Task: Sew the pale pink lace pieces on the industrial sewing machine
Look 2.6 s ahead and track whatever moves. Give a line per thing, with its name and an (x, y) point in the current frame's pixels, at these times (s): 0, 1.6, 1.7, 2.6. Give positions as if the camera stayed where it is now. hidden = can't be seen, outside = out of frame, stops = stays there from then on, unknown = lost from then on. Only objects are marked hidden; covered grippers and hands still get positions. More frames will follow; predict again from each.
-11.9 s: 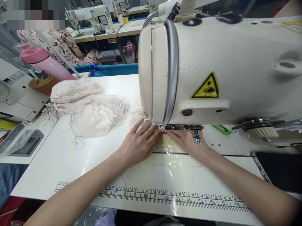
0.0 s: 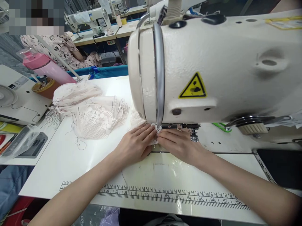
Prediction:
pale pink lace piece: (148, 131) (148, 130) (147, 129) (146, 125)

